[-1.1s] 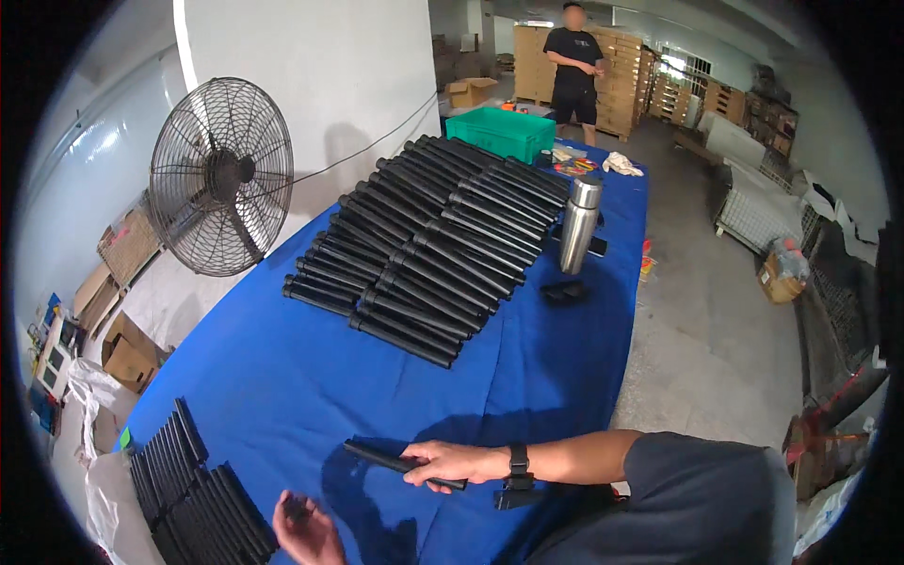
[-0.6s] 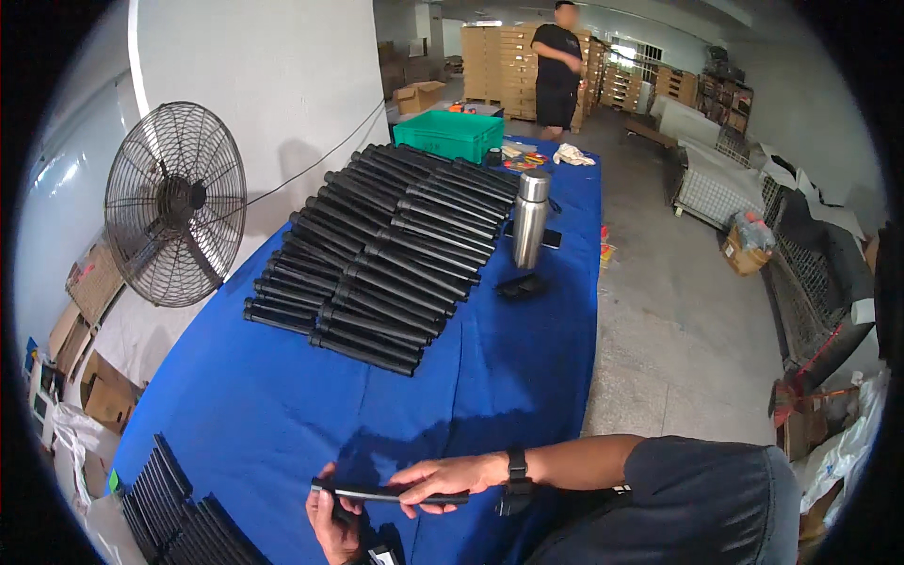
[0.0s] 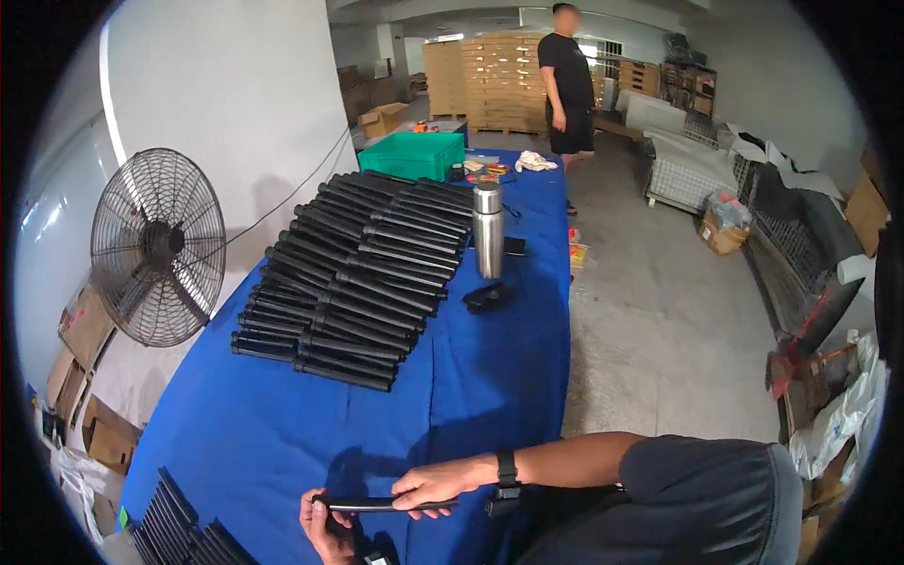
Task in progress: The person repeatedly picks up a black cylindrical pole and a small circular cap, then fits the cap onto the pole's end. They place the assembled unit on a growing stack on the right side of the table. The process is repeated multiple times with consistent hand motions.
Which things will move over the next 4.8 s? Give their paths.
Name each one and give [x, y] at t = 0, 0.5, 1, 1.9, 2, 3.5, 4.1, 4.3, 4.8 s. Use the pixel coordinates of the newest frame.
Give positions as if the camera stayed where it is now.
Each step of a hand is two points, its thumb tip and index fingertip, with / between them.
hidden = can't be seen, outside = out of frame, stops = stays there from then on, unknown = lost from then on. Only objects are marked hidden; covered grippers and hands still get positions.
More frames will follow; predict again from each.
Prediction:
black cylindrical pole: [386, 504] [394, 498] [392, 499] [387, 509] [390, 505] [364, 493] [368, 492] [360, 488] [358, 484]
small black circular cap: [336, 525] hidden hidden hidden hidden [343, 523] [349, 515] stops
left hand: [315, 498]/[323, 492] [323, 497]/[334, 495] [320, 498]/[329, 498] [316, 502]/[322, 492] [316, 500]/[322, 492] [312, 500]/[328, 489] [323, 488]/[337, 474] [328, 494]/[337, 481] [314, 496]/[317, 472]
right hand: [399, 514]/[411, 511] [411, 514]/[404, 491] [403, 512]/[406, 497] [405, 524]/[400, 509] [406, 524]/[399, 504] [461, 428]/[457, 424] [384, 503]/[383, 494] [387, 496]/[378, 477] [388, 493]/[390, 489]

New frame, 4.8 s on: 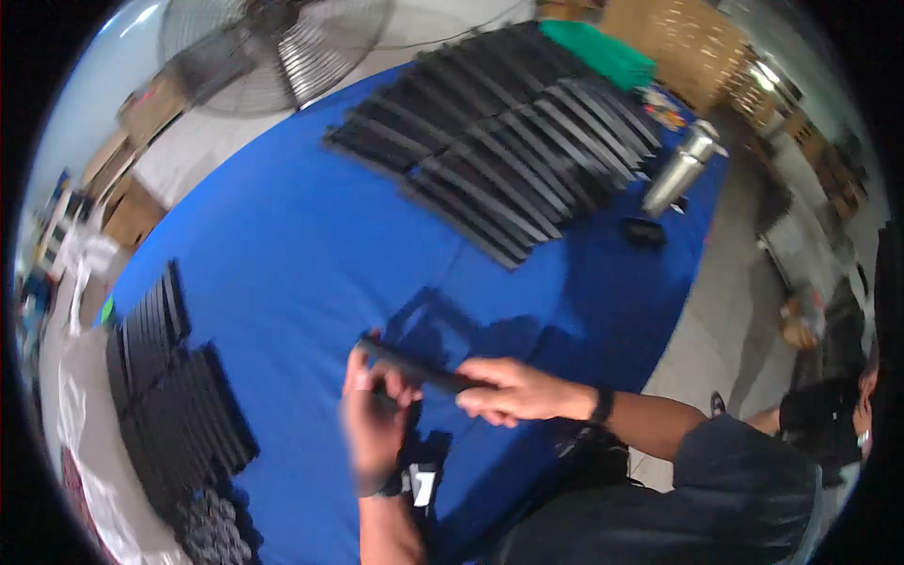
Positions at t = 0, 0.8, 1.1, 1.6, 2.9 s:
black cylindrical pole: [431, 373] [480, 384] [504, 330] [500, 361] [420, 380]
small black circular cap: [410, 417] [424, 429] [401, 363] [394, 368] hidden
left hand: [369, 369]/[381, 335] [425, 409]/[448, 369] [374, 355]/[394, 332] [361, 354]/[391, 342] [357, 325]/[361, 323]
right hand: [463, 400]/[460, 392] [503, 396]/[494, 370] [515, 356]/[499, 359] [516, 385]/[502, 386] [446, 409]/[434, 364]

